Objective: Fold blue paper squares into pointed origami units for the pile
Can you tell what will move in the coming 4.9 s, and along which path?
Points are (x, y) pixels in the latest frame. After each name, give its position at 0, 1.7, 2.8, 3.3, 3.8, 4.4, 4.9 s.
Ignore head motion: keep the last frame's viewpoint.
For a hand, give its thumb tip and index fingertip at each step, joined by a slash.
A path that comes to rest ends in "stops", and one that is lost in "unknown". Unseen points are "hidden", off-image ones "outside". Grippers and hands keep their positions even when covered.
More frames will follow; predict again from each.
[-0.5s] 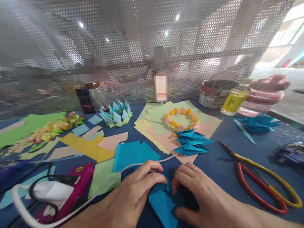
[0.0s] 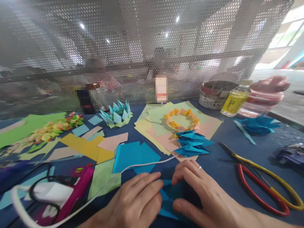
blue origami paper: (168, 198) (167, 191) (165, 189) stops
left hand: (157, 201)/(163, 200) (161, 199)/(165, 204) (155, 198)/(162, 206) unknown
right hand: (178, 205)/(174, 189) (180, 197)/(177, 210) (174, 199)/(175, 209) (176, 190)/(173, 199) (177, 189)/(175, 198) (175, 188)/(174, 186) (187, 186)/(171, 172)

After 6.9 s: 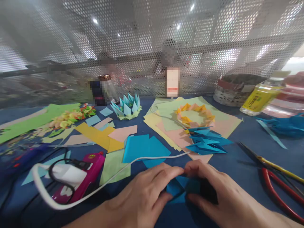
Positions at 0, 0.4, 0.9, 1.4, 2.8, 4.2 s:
blue origami paper: (181, 189) (193, 201) (190, 204) (184, 200) (189, 207) (185, 201)
left hand: (166, 190)/(185, 172) (177, 217)/(194, 203) outside/(202, 218) outside/(189, 221) (182, 213)/(189, 223) (177, 202)/(177, 208)
right hand: (197, 191)/(186, 174) (193, 183)/(188, 167) (196, 196)/(185, 174) (201, 202)/(182, 181) (213, 216)/outside (196, 211)/(194, 212)

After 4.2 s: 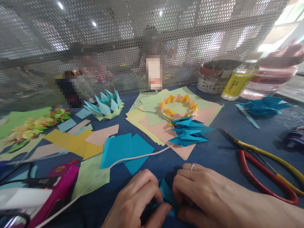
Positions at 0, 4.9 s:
left hand: (159, 198)/(158, 204) (161, 223)/(171, 204)
right hand: (177, 205)/(174, 207) (201, 216)/(186, 209)

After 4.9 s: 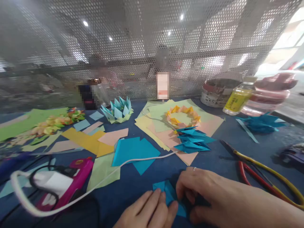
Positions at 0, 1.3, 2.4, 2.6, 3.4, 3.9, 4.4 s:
blue origami paper: (169, 196) (163, 196) (165, 189) (164, 192) (168, 192) (177, 200) (179, 197)
left hand: (168, 215)/(175, 203) (160, 177)/(169, 174) (156, 176)/(170, 170) (159, 169)/(168, 167) (157, 192)/(164, 200) (165, 192)/(176, 189) (170, 196)/(173, 192)
right hand: (202, 216)/(189, 208) (181, 207)/(175, 203) (188, 189)/(180, 191) (181, 175)/(178, 189) (175, 177)/(167, 189) (184, 184)/(181, 190) (187, 187)/(182, 187)

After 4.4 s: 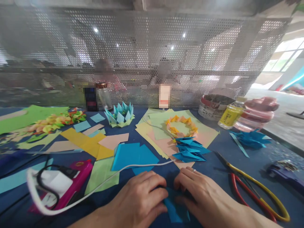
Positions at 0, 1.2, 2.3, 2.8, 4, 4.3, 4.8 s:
blue origami paper: (175, 205) (166, 199) stops
left hand: (168, 203)/(170, 199) (160, 227)/(169, 220) (165, 206)/(162, 215) (164, 202)/(169, 210) (156, 201)/(157, 209) (155, 202)/(156, 210) (160, 203)/(158, 210)
right hand: (183, 196)/(178, 196) (177, 196)/(174, 196) (177, 216)/(179, 221) (178, 208)/(179, 217) (181, 209)/(173, 208) (178, 212)/(178, 214) (180, 206)/(179, 206)

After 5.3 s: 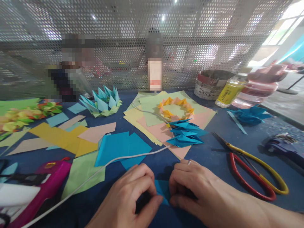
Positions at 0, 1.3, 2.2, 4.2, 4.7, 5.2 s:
blue origami paper: (162, 191) (156, 190) (168, 189) (165, 196) (167, 199) (169, 196)
left hand: (152, 194)/(151, 203) (138, 202)/(157, 179) (149, 201)/(153, 206) unknown
right hand: (177, 196)/(176, 201) (168, 187)/(167, 186) (180, 196)/(182, 220) (176, 200)/(179, 206) (179, 196)/(175, 189) (185, 194)/(171, 178)

